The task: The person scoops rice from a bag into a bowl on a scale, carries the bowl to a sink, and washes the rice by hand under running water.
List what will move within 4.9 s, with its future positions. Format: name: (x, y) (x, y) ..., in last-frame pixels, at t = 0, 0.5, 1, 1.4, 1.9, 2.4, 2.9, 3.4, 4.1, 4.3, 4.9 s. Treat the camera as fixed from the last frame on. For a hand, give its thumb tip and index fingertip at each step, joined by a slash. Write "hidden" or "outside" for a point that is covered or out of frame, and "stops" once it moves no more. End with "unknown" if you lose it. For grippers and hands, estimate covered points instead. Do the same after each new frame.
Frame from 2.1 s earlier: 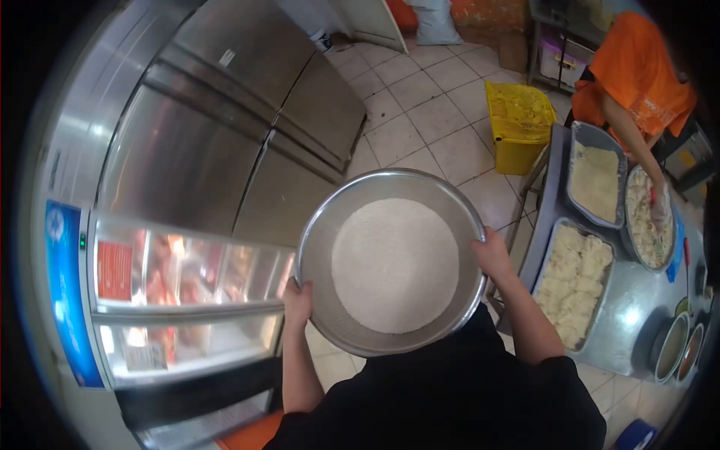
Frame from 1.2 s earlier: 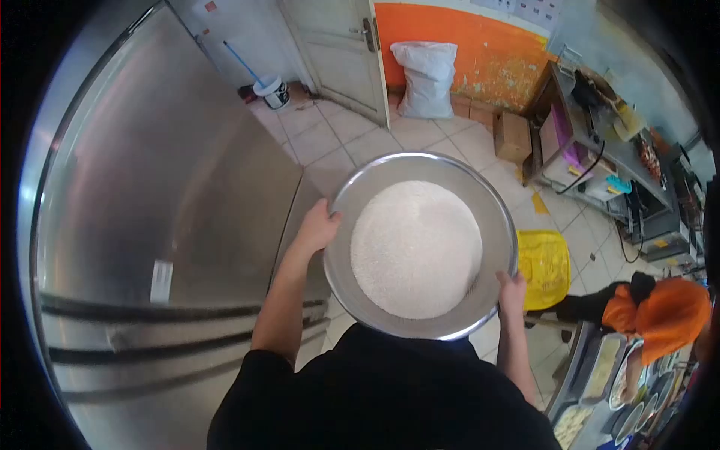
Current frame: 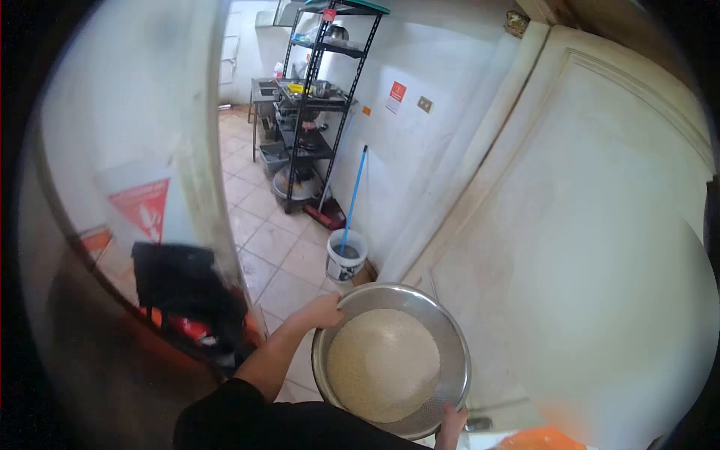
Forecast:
steel colander bowl of rice: (389, 361) (314, 216) (268, 165) (231, 133) (223, 107) (228, 94) (238, 82) (265, 83) (273, 86) stops
left hand: (339, 309)/(335, 300) (263, 207)/(253, 207) (227, 164)/(224, 167) (204, 143)/(198, 149) (199, 107)/(195, 110) (207, 95)/(206, 96) (226, 77)/(225, 78) (259, 78)/(258, 79) (269, 79)/(269, 79) stops
right hand: (446, 401)/(451, 393) (367, 217)/(368, 217) (305, 162)/(307, 164) (255, 121)/(255, 124) (245, 104)/(246, 106) (247, 91)/(249, 92) (253, 86)/(255, 88) (274, 85)/(276, 87) (294, 86)/(298, 85) (292, 90)/(296, 88) (282, 87)/(284, 88)

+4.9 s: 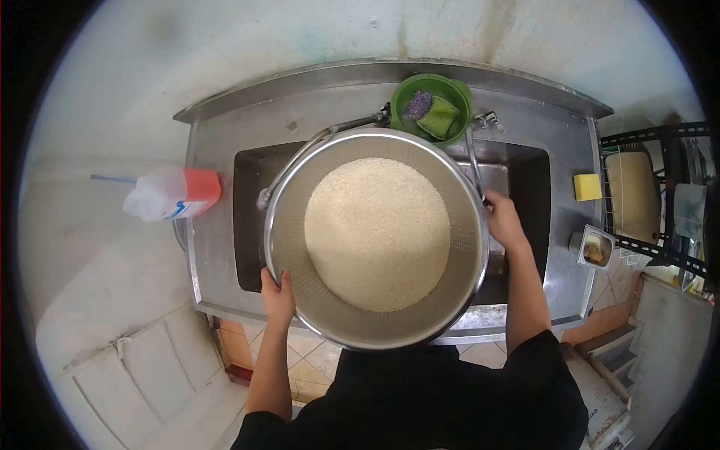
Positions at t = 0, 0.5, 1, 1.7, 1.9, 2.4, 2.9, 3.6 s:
steel colander bowl of rice: (377, 238) (359, 260) (352, 272) (364, 268) (369, 266) (360, 271) (316, 303) (310, 305)
chrome flexible faucet with spray head: (484, 200) (373, 218) (388, 218) stops
left hand: (285, 269)/(279, 267) (285, 280)/(275, 278) (288, 283)/(279, 281) (322, 323)/(313, 324) (303, 303)/(306, 307) (300, 301)/(302, 299) (288, 316)/(283, 317) (290, 316)/(283, 314)
right hand: (479, 203)/(477, 190) (382, 191)/(384, 200) (338, 290)/(343, 265) (332, 280)/(341, 269) (351, 310)/(359, 303) (357, 304)/(366, 299) (357, 318)/(372, 316) (349, 300)/(347, 290)

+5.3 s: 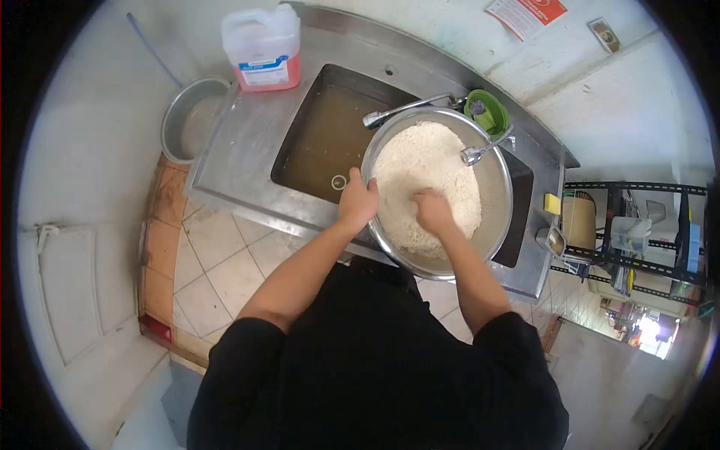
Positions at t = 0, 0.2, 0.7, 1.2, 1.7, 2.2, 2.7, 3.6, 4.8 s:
steel colander bowl of rice: (435, 191) (437, 190) (443, 189) (443, 186) (443, 188) (442, 185) (438, 178) (441, 176) (434, 181)
left hand: (372, 176)/(359, 173) (374, 176)/(359, 173) (378, 176)/(368, 178) (382, 197)/(371, 201) (388, 217)/(373, 221) (389, 149)/(371, 148) (383, 152)/(371, 148) (378, 160)/(369, 157) (373, 167)/(365, 179)
right hand: (416, 201)/(414, 189) (451, 190)/(461, 176) (418, 203)/(417, 184) (402, 189)/(396, 174) (396, 205)/(392, 195) (461, 158)/(457, 160) (431, 201)/(431, 190) (417, 215)/(414, 207) (383, 208)/(384, 208)

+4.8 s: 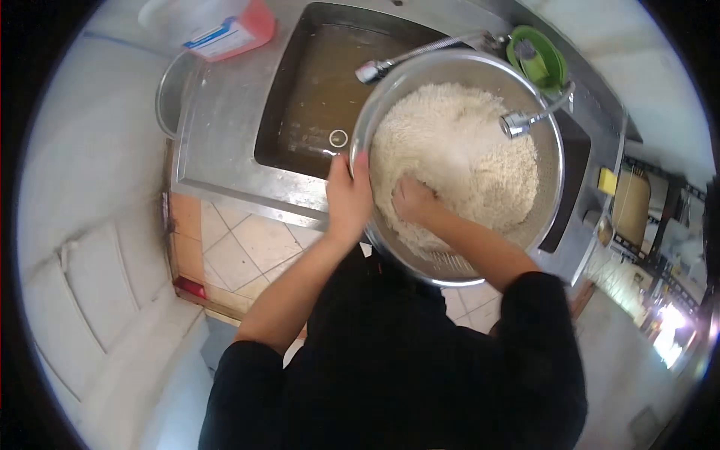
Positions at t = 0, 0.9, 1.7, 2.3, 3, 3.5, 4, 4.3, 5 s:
steel colander bowl of rice: (457, 168) (437, 158) (455, 159) (460, 175) (461, 170) (464, 161) (468, 162) (468, 163) (456, 161)
left hand: (366, 150)/(357, 163) (357, 131)/(350, 136) (364, 142)/(353, 147) (369, 143)/(355, 144) (367, 148)/(354, 147) (363, 161)/(349, 149) (362, 164)/(346, 152) (367, 169)/(350, 154) (361, 130)/(357, 124)
right hand: (394, 185)/(399, 181) (444, 186)/(445, 164) (406, 153)/(408, 138) unknown

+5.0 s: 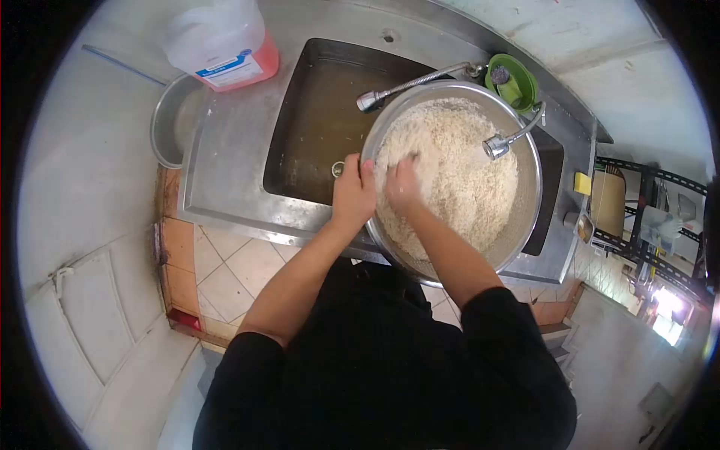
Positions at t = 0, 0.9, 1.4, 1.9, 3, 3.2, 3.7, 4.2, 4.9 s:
steel colander bowl of rice: (450, 182) (460, 184) (455, 193) (453, 190) (467, 183) (468, 182) (464, 183) (458, 183) (460, 189)
left hand: (369, 160)/(364, 155) (378, 158)/(370, 156) (383, 166)/(369, 158) (382, 166)/(366, 159) (384, 165)/(368, 158) (384, 165)/(367, 157) stops
right hand: (394, 163)/(401, 156) (436, 193)/(440, 195) (646, 181)/(626, 165) (446, 207)/(447, 198) (483, 150)/(487, 138) (450, 110)/(457, 104) (451, 155)/(454, 144) (394, 186)/(392, 175) unknown

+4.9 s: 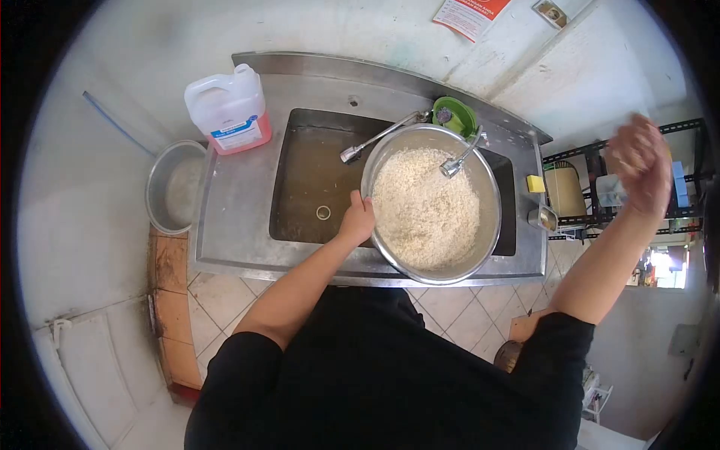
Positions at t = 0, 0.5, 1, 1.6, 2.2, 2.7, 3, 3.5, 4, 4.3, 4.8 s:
left hand: (368, 194)/(360, 192) (368, 195)/(360, 193) (373, 201)/(359, 193) (373, 215)/(358, 213) (371, 214)/(364, 219) (368, 209)/(361, 217) (367, 203)/(359, 214) (364, 236)/(360, 243) (357, 181)/(351, 189) (360, 201)/(356, 208) (366, 198)/(356, 201)
right hand: (638, 126)/(625, 123) (423, 239)/(420, 224) (397, 195)/(394, 174) (404, 222)/(395, 213) (381, 182)/(383, 178) (386, 229)/(380, 206) (406, 218)/(403, 217) (371, 228)/(369, 226) (419, 265)/(411, 257) (369, 250)/(366, 251) (429, 238)/(418, 227)

